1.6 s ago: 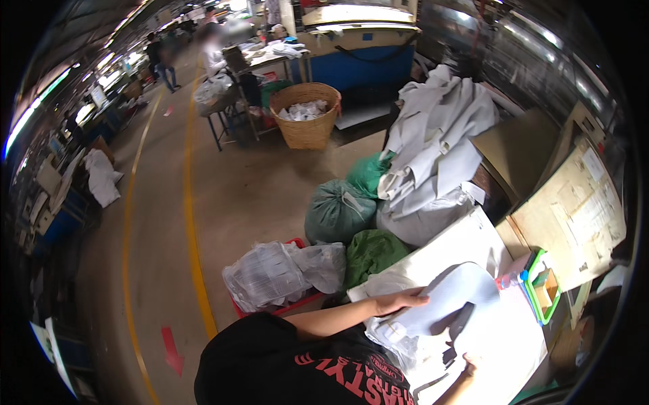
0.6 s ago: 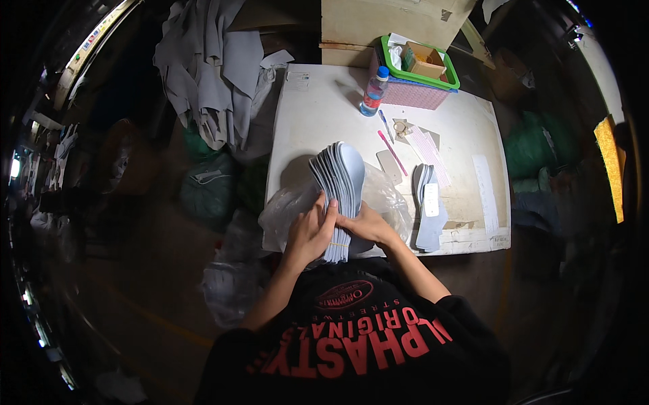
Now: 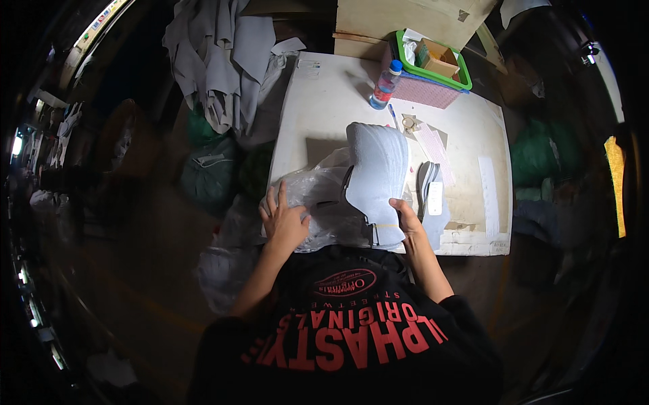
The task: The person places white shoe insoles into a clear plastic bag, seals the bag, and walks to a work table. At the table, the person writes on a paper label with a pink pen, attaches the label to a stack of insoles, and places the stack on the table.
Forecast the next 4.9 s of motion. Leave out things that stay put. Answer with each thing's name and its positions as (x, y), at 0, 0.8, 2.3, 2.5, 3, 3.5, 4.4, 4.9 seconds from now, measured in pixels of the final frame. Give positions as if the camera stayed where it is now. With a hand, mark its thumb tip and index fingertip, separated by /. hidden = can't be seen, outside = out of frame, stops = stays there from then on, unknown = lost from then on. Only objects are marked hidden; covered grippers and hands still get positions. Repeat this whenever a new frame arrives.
large stack of pale blue-white insoles: (377, 180) (333, 172) (310, 207) (317, 209) (324, 201) (320, 201) (367, 198) (367, 198)
small stack of insoles with a white label: (433, 202) (433, 202) (433, 202) (433, 202) (433, 202) (433, 202) (431, 199) (465, 199)
clear plastic bag: (319, 202) (301, 207) (320, 192) (324, 195) (329, 189) (328, 189) (335, 197) (343, 212)
left hand: (306, 217)/(303, 211) (272, 179)/(280, 149) (266, 203)/(274, 151) (271, 197)/(282, 149) (287, 186)/(300, 132) (272, 193)/(279, 141) (272, 185)/(278, 120) (268, 214)/(282, 199)
right hand: (388, 202)/(377, 194) (364, 201)/(334, 188) (350, 217)/(339, 192) (360, 244)/(364, 208) (354, 187)/(360, 158) (363, 180)/(349, 163) (432, 196)/(459, 183) (471, 213)/(467, 199)

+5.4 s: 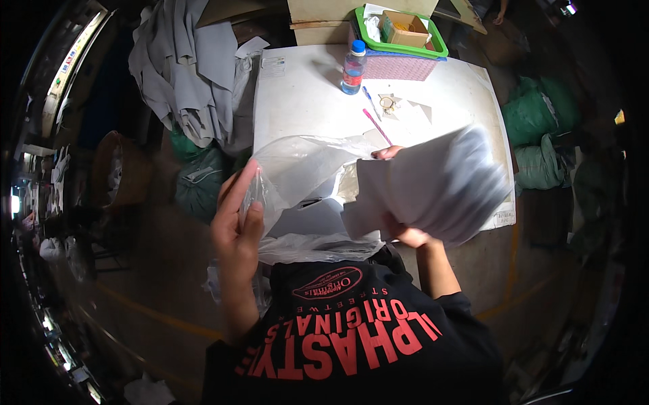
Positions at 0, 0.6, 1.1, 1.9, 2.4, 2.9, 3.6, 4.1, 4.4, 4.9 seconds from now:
small stack of insoles with a white label: (431, 187) (312, 205) hidden hidden hidden hidden hidden hidden hidden hidden
clear plastic bag: (309, 197) (316, 204) (275, 200) (317, 164) (289, 172) (300, 177) (312, 185) (311, 180) (303, 191) (313, 184)
left hand: (256, 207)/(250, 170) (224, 194)/(223, 174) (140, 140)/(158, 134) (261, 147)/(258, 125) (249, 159)/(222, 127) (239, 135)/(273, 118) (319, 172)/(325, 161) (315, 178)/(312, 169) (320, 169)/(323, 161) (329, 173)/(319, 140)
right hand: (374, 226)/(382, 156) (349, 252)/(348, 241) (378, 156)/(364, 155) (410, 129)/(383, 108) (376, 156)/(365, 111) (392, 143)/(381, 138) (361, 158)/(362, 151) (368, 158)/(360, 155) (341, 155)/(337, 153) (324, 157)/(321, 167)

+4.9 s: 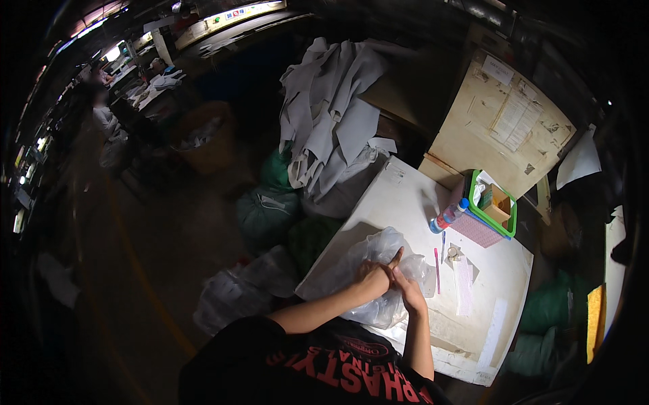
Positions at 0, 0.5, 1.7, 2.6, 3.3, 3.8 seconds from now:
clear plastic bag: (373, 278) (375, 278) (379, 271) (396, 272) (393, 275) (390, 277)
left hand: (388, 278)/(398, 252) (392, 265)/(394, 255) (386, 217)/(384, 221) (392, 286)/(398, 281) (388, 289)/(403, 270) (385, 285)/(387, 279)
right hand: (397, 265)/(387, 271) (394, 273)/(397, 267) (388, 293)/(393, 294) (395, 287)/(401, 273) (401, 273)/(389, 281) (394, 292)/(402, 271)

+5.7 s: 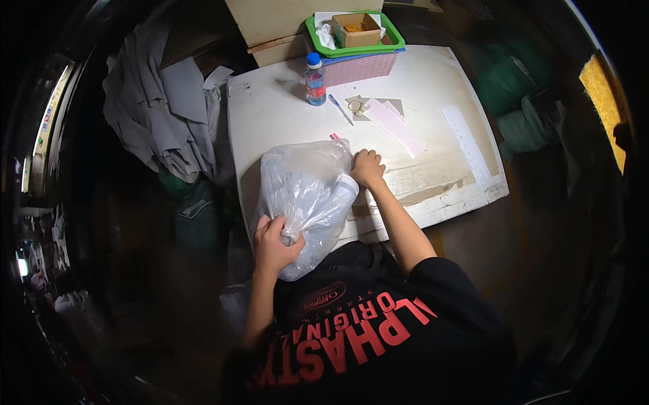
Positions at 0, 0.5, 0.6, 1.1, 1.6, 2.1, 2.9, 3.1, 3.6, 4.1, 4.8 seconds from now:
clear plastic bag: (304, 202) (303, 236) (296, 245) (241, 263) (230, 265) (239, 261) stops
pink pen: (338, 140) (304, 180) (299, 185) (282, 207) (285, 202) (280, 206) (179, 357) outside outside outside outside
light-colored smartphone: (354, 159) (343, 164) (341, 165) (331, 170) (336, 169) (331, 170) (255, 296) (263, 334) (310, 391) outside hidden
left hand: (300, 234)/(287, 224) (287, 286)/(276, 271) (275, 295)/(265, 280) (213, 287)/(207, 281) (210, 282)/(202, 273) (268, 317)/(269, 314) (253, 299)/(256, 295) (267, 335)/(264, 330) (314, 391)/(311, 387) outside/(297, 401) outside
right hand: (351, 168)/(363, 156) (361, 177)/(365, 175) (356, 185)/(360, 180) (338, 191)/(344, 184) (340, 189)/(347, 182) (336, 189)/(344, 183) (258, 292)/(258, 284) (264, 329)/(264, 323) (301, 392)/(301, 388) outside (209, 392)/(213, 391)

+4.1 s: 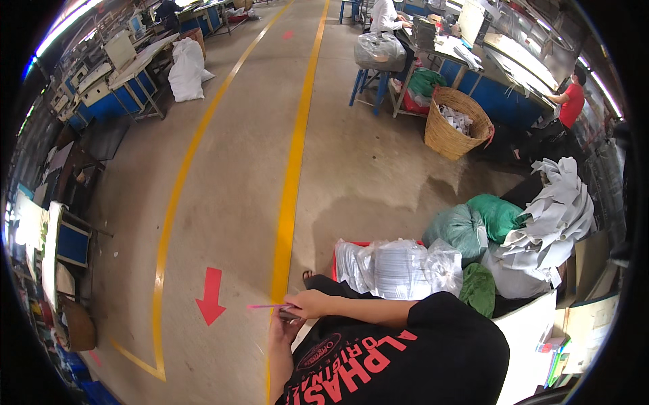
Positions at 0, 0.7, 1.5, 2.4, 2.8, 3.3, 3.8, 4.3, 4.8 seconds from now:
pink pen: (266, 306) (287, 167) hidden (303, 58) (312, 50) (308, 22) (318, 18) (328, 14) (334, 8)
light-colored smartphone: (288, 313) hidden hidden hidden hidden hidden (285, 16) hidden hidden
left hand: (277, 306)/(286, 303) (234, 250)/(237, 251) (229, 97)/(231, 97) (242, 56)/(242, 58) (259, 40)/(260, 42) (267, 32)/(267, 35) (288, 14)/(289, 15) (292, 17)/(292, 19) (305, 4)/(305, 5)
right hand: (287, 312)/(290, 307) (298, 167)/(294, 170) (311, 125)/(310, 129) (304, 58)/(300, 59) (313, 49)/(309, 50) (311, 21)/(310, 20) (322, 18)/(321, 16) (329, 14)/(329, 14) (336, 8)/(335, 8)

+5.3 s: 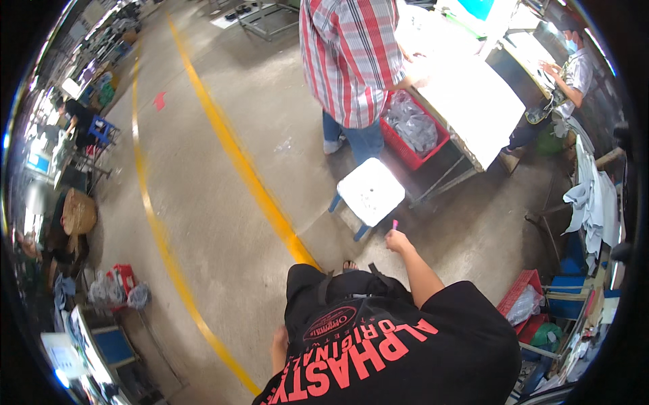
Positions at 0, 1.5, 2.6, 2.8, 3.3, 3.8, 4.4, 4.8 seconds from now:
pink pen: (394, 227) (279, 89) (277, 25) (276, 16) outside outside hidden hidden
left hand: (284, 324)/(287, 318) (201, 130)/(205, 133) (217, 61)/(219, 63) (221, 46)/(222, 49) outside outside stops
right hand: (387, 240)/(387, 242) (282, 81)/(280, 86) (275, 23)/(274, 24) (270, 27)/(271, 26) outside outside outside outside

